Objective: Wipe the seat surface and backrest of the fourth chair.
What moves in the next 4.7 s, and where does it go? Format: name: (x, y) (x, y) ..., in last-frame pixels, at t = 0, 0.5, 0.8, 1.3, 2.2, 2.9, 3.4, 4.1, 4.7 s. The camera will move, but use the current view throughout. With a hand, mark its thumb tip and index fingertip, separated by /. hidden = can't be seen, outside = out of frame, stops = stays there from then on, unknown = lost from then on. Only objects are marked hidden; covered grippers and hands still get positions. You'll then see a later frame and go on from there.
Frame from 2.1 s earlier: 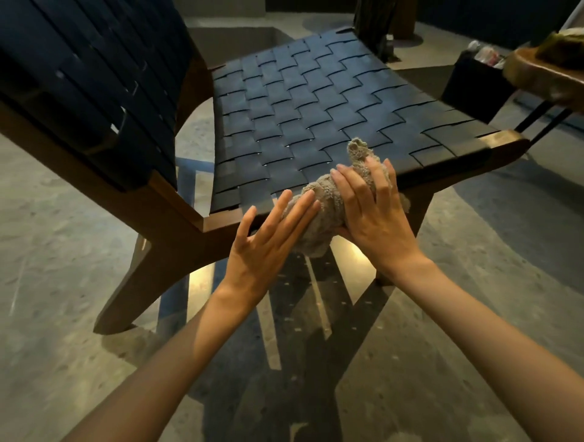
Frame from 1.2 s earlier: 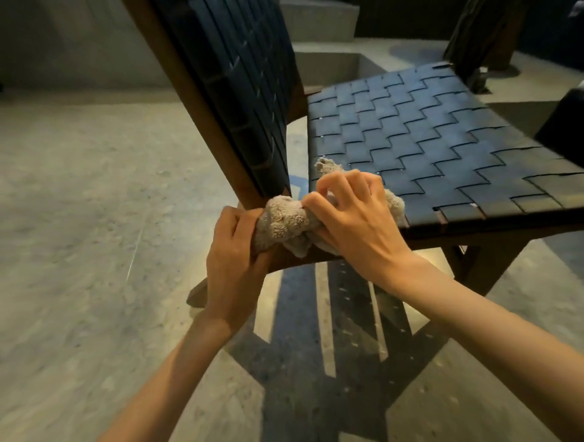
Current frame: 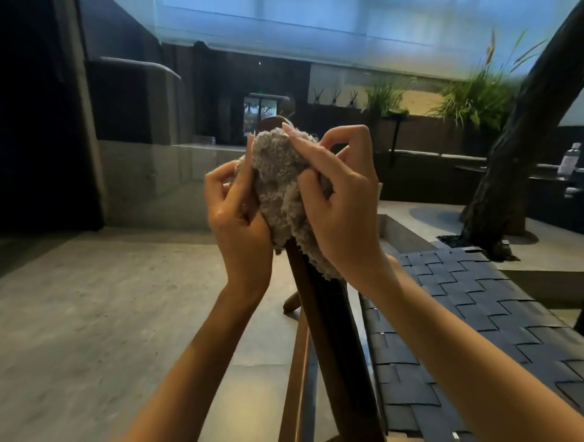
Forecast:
gray fluffy cleaning cloth: (283, 190) (326, 328) (345, 408) outside outside outside outside outside outside
left hand: (259, 183)/(244, 154) (309, 326)/(293, 306) (320, 398)/(319, 379) outside/(308, 430) outside/(316, 432) outside outside outside outside/(571, 412)
right hand: (309, 157)/(306, 135) (344, 313)/(333, 293) (360, 398)/(354, 387) outside outside outside outside outside outside

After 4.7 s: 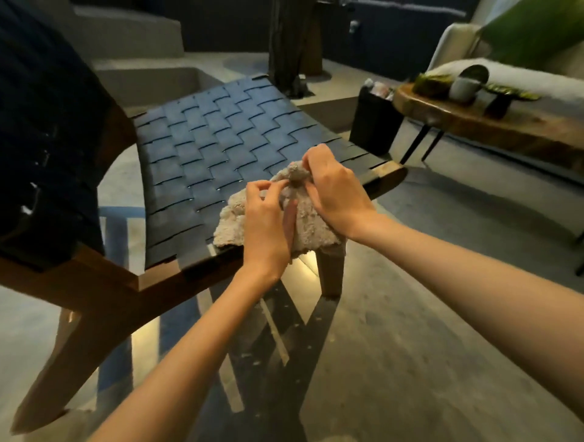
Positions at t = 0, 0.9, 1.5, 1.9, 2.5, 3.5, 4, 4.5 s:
gray fluffy cleaning cloth: (290, 211) (322, 237) (330, 236) (328, 278) (327, 269) (325, 262) (331, 291) (331, 270)
left hand: (295, 196)/(287, 177) (343, 256)/(322, 241) (325, 241)/(323, 234) (328, 280)/(324, 276) (326, 273)/(324, 271) (325, 265)/(321, 260) unknown
right hand: (306, 173)/(306, 167) (346, 225)/(355, 217) (341, 232)/(335, 219) (338, 277)/(336, 258) (343, 267)/(338, 254) (341, 262)/(342, 242) (340, 292)/(335, 276) (340, 270)/(340, 258)

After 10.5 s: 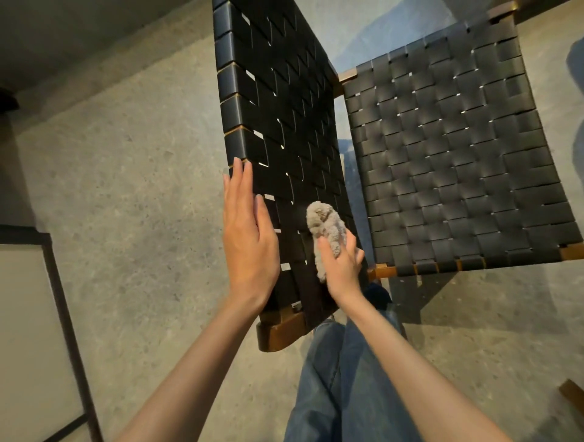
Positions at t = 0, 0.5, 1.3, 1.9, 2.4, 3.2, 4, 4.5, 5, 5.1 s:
gray fluffy cleaning cloth: (325, 232) (279, 170) (339, 185) (269, 94) (336, 157) (280, 47) (264, 17) (328, 112) outside outside
left hand: (259, 196)/(245, 162) (255, 195)/(244, 162) (254, 115)/(234, 72) (246, 80)/(226, 43) (248, 80)/(229, 33) (243, 33)/outside (243, 31)/outside (244, 32)/outside (224, 2)/outside outside
right hand: (318, 236)/(335, 220) (272, 181)/(280, 152) (337, 184)/(349, 188) (259, 106)/(272, 82) (333, 157)/(345, 165) (272, 56)/(278, 29) (255, 39)/outside (331, 113)/(335, 112) outside outside

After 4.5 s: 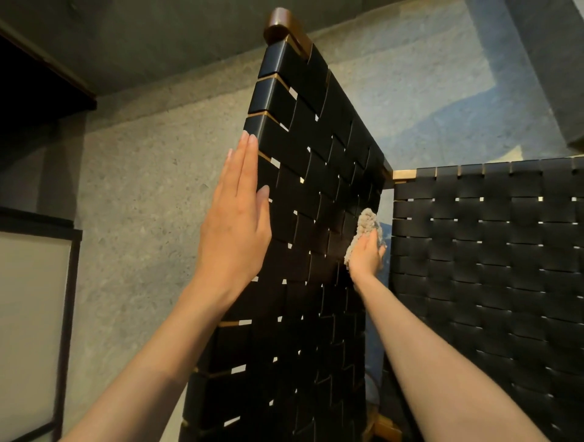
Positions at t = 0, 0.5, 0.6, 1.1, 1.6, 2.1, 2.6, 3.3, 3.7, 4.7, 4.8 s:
gray fluffy cleaning cloth: (365, 230) (290, 112) (304, 116) (372, 191) (304, 48) (375, 159) (305, 103) (247, 428) outside outside outside
left hand: (264, 188)/(250, 136) (247, 155)/(249, 116) (255, 138)/(253, 97) (273, 119)/(266, 71) (275, 117)/(269, 71) (273, 117)/(268, 69) (264, 116)/(260, 78) (207, 413)/(204, 341) outside outside outside
right hand: (368, 236)/(375, 229) (275, 116)/(286, 84) (293, 124)/(305, 102) (374, 191)/(381, 189) (285, 41)/(301, 18) (376, 152)/(388, 155) (297, 106)/(314, 86) (229, 435)/(222, 423) outside outside outside

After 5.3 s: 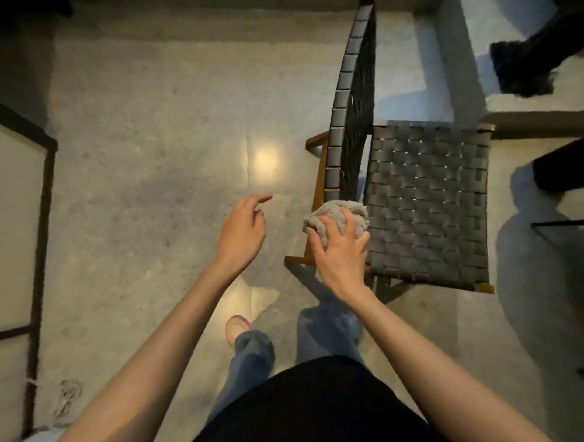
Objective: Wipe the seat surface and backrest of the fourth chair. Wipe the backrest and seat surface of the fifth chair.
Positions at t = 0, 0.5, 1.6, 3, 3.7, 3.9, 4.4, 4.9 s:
gray fluffy cleaning cloth: (336, 221) (339, 197) (363, 39) (370, 3) (339, 187) (347, 219) (339, 238) (319, 243)
left hand: (260, 208)/(271, 193) (276, 152)/(290, 145) outside outside (328, 89)/(353, 97) (324, 125)/(352, 133) (332, 168)/(357, 174) (299, 175)/(322, 179)
right hand: (312, 231)/(319, 217) (316, 210)/(338, 173) (341, 48)/(373, 25) (356, 12)/outside (326, 193)/(351, 177) (328, 228)/(357, 213) (341, 227)/(354, 237) (308, 239)/(332, 244)

